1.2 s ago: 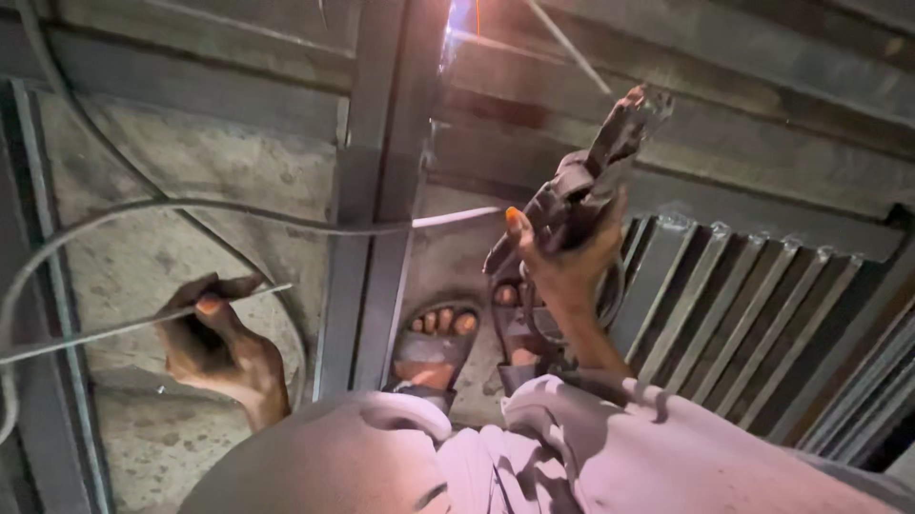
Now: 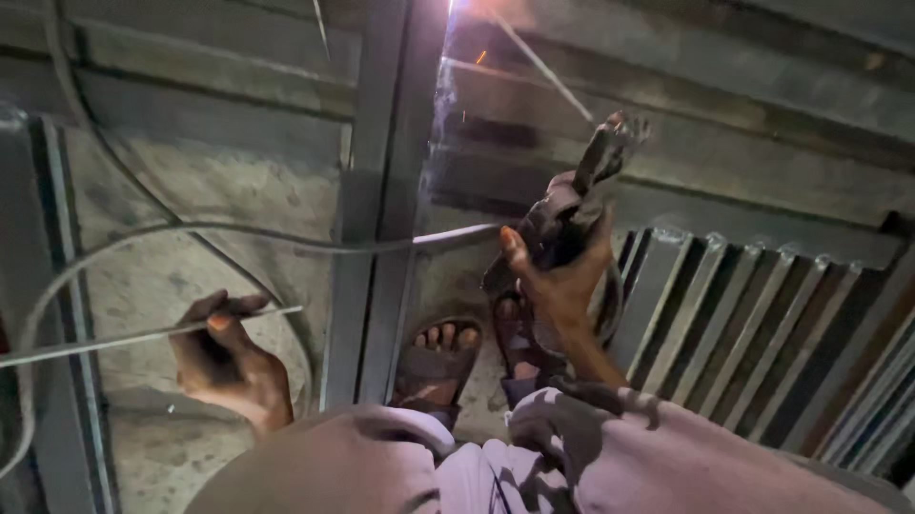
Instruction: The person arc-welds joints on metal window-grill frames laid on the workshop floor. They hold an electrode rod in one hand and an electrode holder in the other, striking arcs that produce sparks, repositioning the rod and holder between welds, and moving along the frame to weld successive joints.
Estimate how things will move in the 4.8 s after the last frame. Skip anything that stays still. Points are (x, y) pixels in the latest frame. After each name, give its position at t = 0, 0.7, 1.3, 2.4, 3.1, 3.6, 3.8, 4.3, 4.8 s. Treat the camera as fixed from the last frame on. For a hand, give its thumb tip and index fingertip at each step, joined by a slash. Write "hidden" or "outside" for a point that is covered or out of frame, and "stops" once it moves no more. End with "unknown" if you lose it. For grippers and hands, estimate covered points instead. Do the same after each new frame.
right hand: (506, 234)/(570, 196) (512, 228)/(605, 189) (502, 232)/(561, 188) (511, 236)/(593, 195) (514, 234)/(569, 200) (513, 238)/(591, 199) (510, 237)/(561, 206) (514, 237)/(558, 210) (513, 238)/(584, 200)

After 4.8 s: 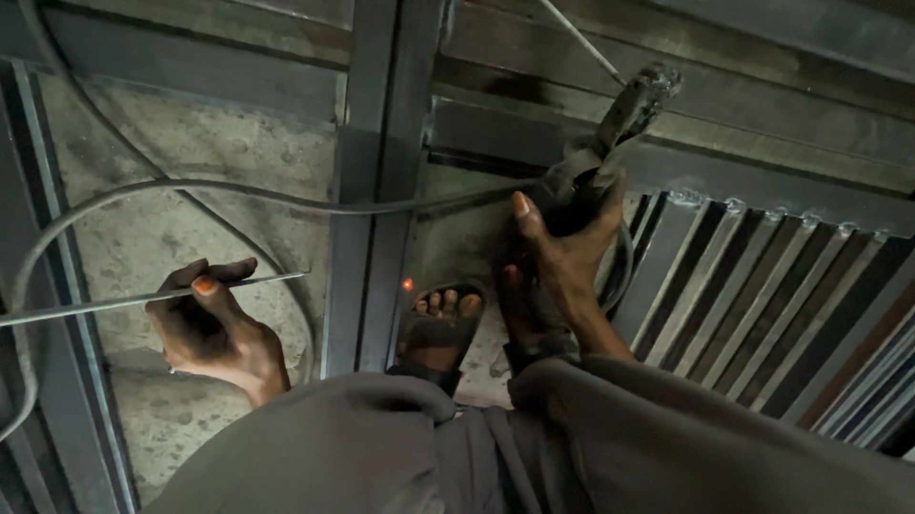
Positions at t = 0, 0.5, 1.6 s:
long grey welding rod: (152, 297) (134, 300) (128, 297)
right hand: (520, 201)/(596, 161) (516, 202)/(565, 162) (506, 188)/(573, 155)

